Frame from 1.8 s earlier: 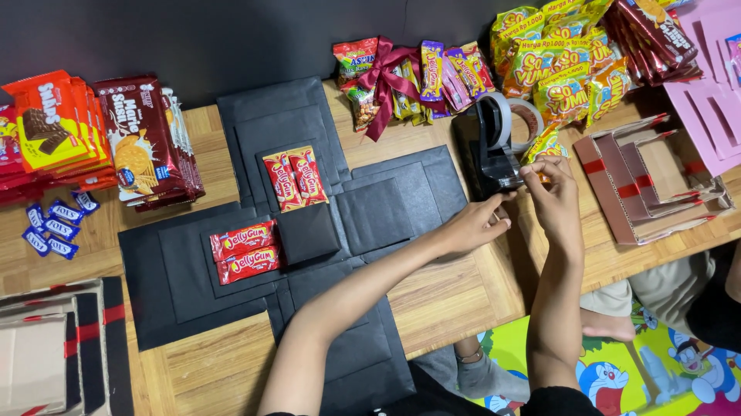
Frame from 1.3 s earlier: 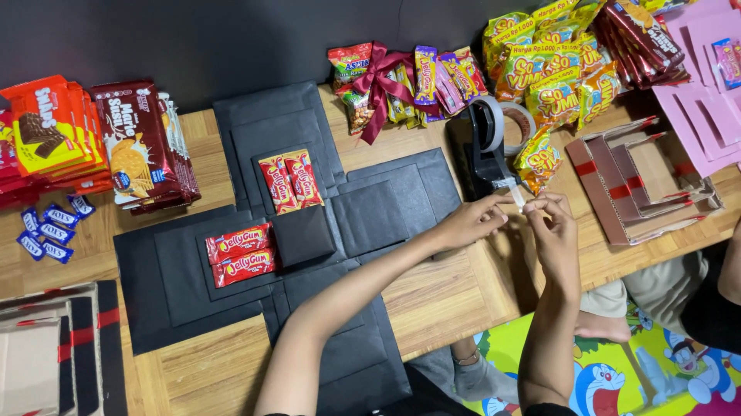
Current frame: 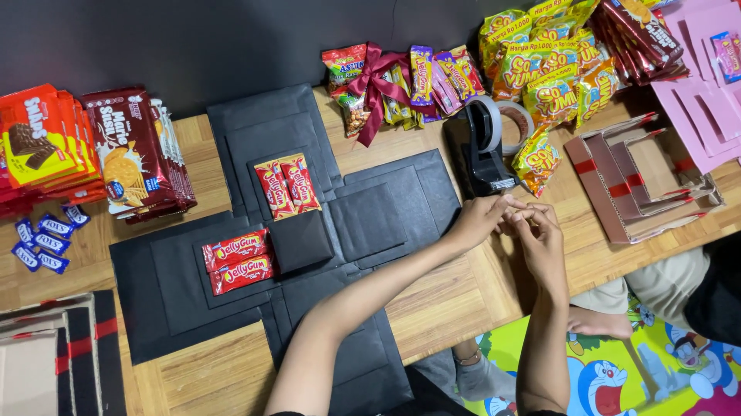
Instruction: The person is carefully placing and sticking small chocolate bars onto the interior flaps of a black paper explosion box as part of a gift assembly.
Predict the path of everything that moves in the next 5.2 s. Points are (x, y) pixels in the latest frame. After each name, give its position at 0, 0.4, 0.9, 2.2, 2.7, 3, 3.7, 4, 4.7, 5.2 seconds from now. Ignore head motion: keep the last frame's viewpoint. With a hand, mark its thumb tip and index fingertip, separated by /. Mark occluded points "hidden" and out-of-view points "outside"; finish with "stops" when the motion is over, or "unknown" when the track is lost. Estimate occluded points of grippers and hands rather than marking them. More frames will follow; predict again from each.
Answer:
strip of clear tape: (514, 209) (515, 213) (513, 204) (194, 258) (200, 262) (196, 262) (203, 266) (207, 271) stops
left hand: (512, 196)/(518, 214) (512, 203)/(520, 217) (500, 211)/(507, 213) (187, 269)/(190, 260) (206, 280)/(207, 267) (201, 283)/(204, 271) (206, 290)/(196, 272) (212, 292)/(205, 285) stops
right hand: (514, 216)/(511, 225) (518, 220)/(515, 228) (520, 220)/(520, 221) (211, 249)/(204, 244) (199, 249)/(192, 243) (191, 241)/(193, 237) (197, 239)/(181, 224) (201, 243)/(182, 227) (201, 245)/(188, 233) (204, 244)/(187, 230)

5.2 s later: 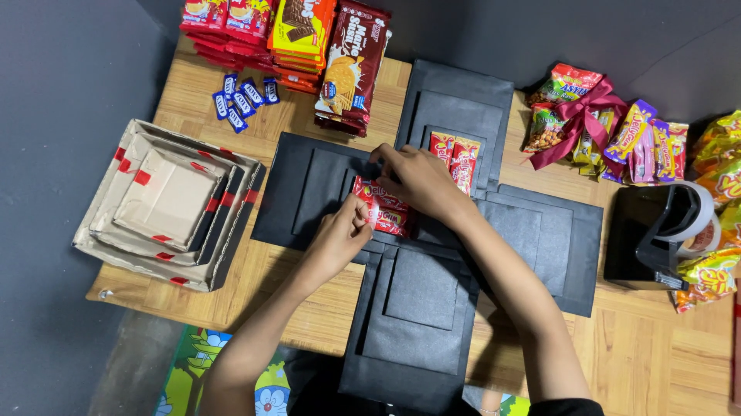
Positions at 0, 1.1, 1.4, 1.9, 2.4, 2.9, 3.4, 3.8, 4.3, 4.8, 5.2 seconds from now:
left hand: (369, 229)/(365, 219) (368, 229)/(365, 218) (368, 228)/(367, 219) (367, 230)/(370, 219) (370, 230)/(373, 218) (386, 218)/(386, 186) (405, 228)/(402, 179) (405, 227)/(405, 179) (400, 224)/(397, 170) (388, 229)/(385, 187) (391, 223)/(388, 179)
right hand: (384, 183)/(381, 165) (380, 185)/(383, 170) (382, 186)/(382, 169) (384, 178)/(382, 168) (382, 187)/(384, 174) (408, 169)/(408, 157) (509, 221)/(504, 210) stops

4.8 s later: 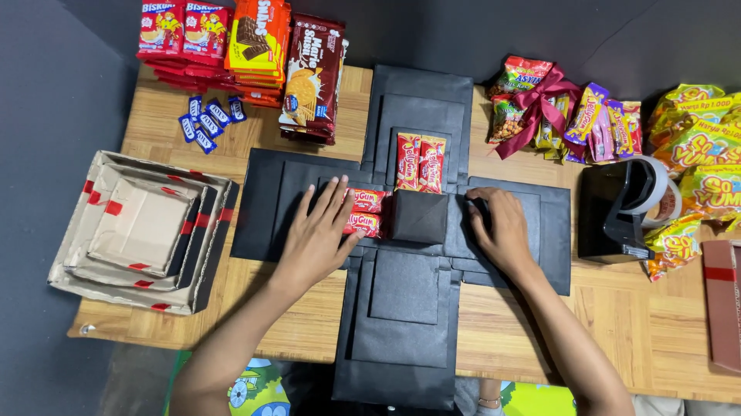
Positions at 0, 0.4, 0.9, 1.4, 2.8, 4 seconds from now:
pink JellyGum packet: (599, 138) (599, 138) (599, 138) (599, 138) hidden (636, 87)
pink JellyGum packet: (607, 136) (607, 136) (607, 136) (607, 136) hidden (649, 86)
left hand: (361, 233)/(353, 194) (362, 228)/(354, 185) (360, 222)/(351, 187) (346, 222)/(347, 202) (393, 307)/(407, 290) (409, 293)/(416, 287)
right hand: (473, 207)/(470, 195) (474, 208)/(471, 196) (473, 209)/(470, 197) (474, 210)/(471, 197) (585, 145)/(578, 133) (630, 103)/(681, 92)

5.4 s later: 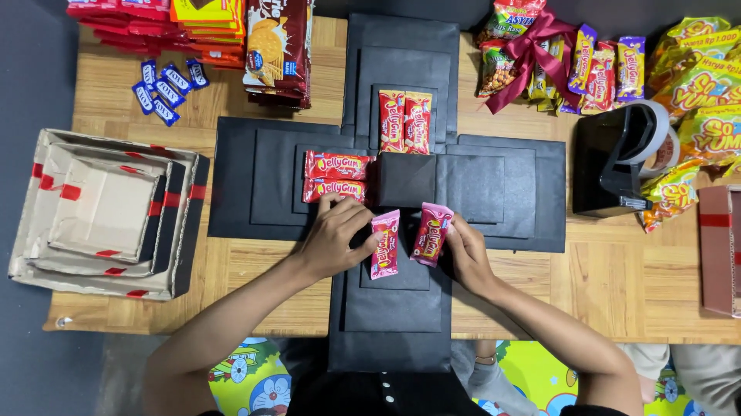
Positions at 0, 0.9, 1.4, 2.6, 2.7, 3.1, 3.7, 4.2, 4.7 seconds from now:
pink JellyGum packet: (384, 244) (399, 256) (395, 265) (385, 257) (385, 260) (386, 259) (385, 259) (387, 251) (387, 248)
pink JellyGum packet: (432, 235) (440, 231) (438, 232) (416, 254) (416, 255) (419, 254) (415, 256) (416, 251) (414, 248)
left hand: (383, 233)/(375, 221) (387, 250)/(399, 246) (390, 249)/(395, 250) (383, 273)/(382, 240) (383, 273)/(386, 245) (383, 278)/(390, 250) (380, 281)/(388, 253) (381, 273)/(391, 246) (383, 270)/(389, 246)
right hand: (449, 224)/(427, 229) (441, 230)/(440, 223) (440, 229)/(440, 223) (425, 261)/(424, 240) (418, 264)/(410, 246) (427, 265)/(414, 242) (423, 271)/(412, 246) (423, 267)/(412, 238) (421, 264)/(411, 237)

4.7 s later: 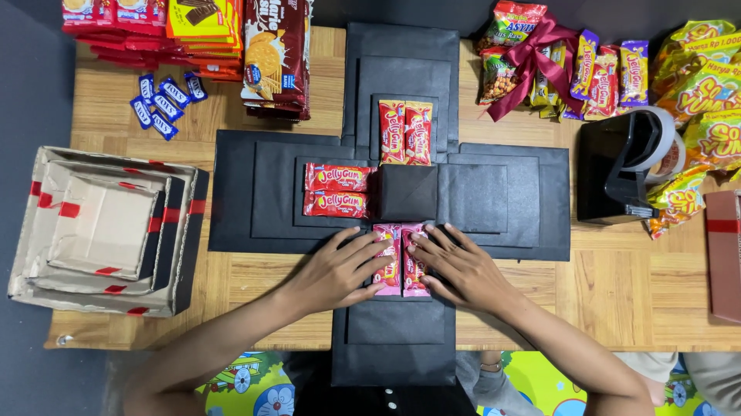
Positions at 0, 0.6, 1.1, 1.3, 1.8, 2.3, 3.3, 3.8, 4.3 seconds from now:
left hand: (383, 283)/(389, 258) (383, 280)/(387, 256) (383, 281)/(387, 258) (383, 285)/(390, 258) (382, 284)/(389, 260) (382, 281)/(391, 259) (382, 282)/(390, 258) (327, 216)/(330, 194) (329, 217)/(330, 162)

